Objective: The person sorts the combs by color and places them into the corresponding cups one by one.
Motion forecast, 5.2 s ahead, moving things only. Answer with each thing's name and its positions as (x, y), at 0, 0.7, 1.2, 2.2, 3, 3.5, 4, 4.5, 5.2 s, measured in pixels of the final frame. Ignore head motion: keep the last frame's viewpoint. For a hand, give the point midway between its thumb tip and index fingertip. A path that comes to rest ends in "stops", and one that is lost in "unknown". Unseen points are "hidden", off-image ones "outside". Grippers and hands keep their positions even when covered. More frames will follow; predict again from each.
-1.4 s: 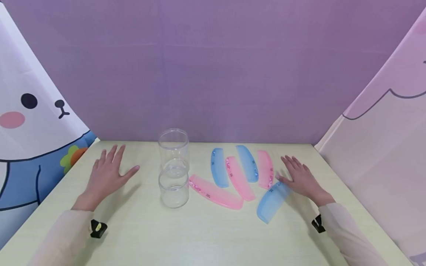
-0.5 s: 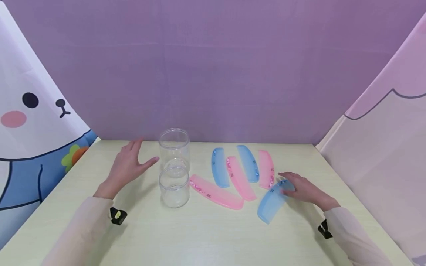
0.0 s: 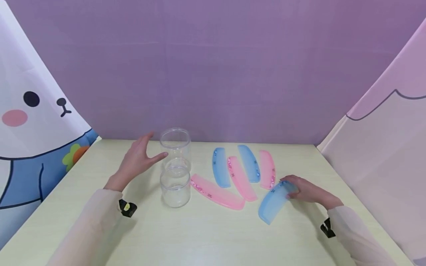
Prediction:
blue plastic comb: (276, 201) (276, 201) (276, 199) (276, 198) (276, 194) (275, 188) (270, 171) (260, 154) (238, 144)
left hand: (158, 143) (165, 142) stops
right hand: (283, 189) (283, 189) (284, 190) (288, 186) (289, 174) (286, 166) (284, 152) (272, 137) (245, 124)

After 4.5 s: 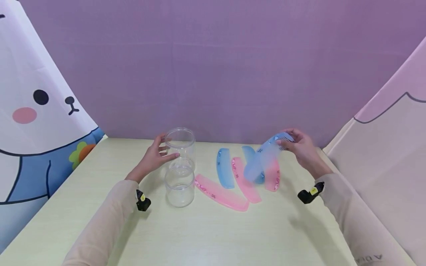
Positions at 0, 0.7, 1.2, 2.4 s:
blue plastic comb: (265, 156) (243, 145) (228, 141) (204, 105)
right hand: (277, 138) (250, 125) (234, 117) (212, 84)

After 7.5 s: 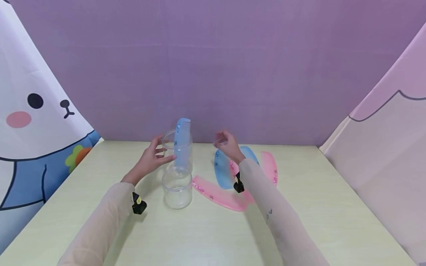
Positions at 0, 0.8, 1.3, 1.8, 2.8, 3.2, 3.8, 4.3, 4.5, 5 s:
blue plastic comb: (222, 169) (222, 169) (222, 169) (222, 169) (221, 168) (221, 167) (220, 165) (219, 163) (220, 162) (220, 158)
right hand: (213, 139) (219, 153) (219, 154) (218, 155) (216, 153) (218, 150) (219, 145) (218, 141) (218, 140) (219, 136)

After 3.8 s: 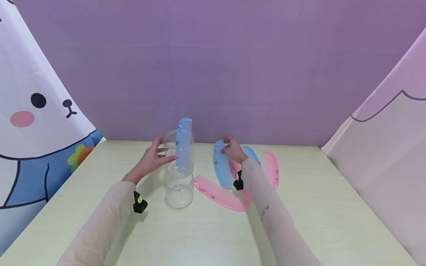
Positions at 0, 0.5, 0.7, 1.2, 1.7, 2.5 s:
blue plastic comb: (222, 165) (221, 163) (221, 162) (221, 158) (221, 152) hidden
right hand: (220, 145) (219, 141) (219, 140) (220, 136) (221, 129) unknown

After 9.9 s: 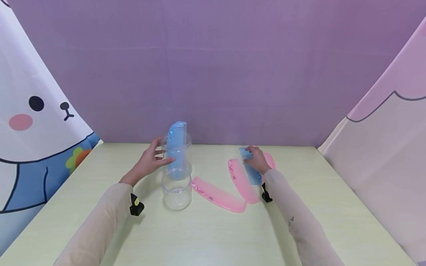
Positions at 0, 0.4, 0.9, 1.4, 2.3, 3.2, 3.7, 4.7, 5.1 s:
blue plastic comb: (251, 166) (251, 166) (251, 166) (251, 165) (250, 163) (250, 157) (245, 151) (224, 147) (216, 142)
right hand: (243, 155) (245, 156) (245, 156) (245, 155) (249, 150) (249, 142) (244, 137) (224, 133) (216, 128)

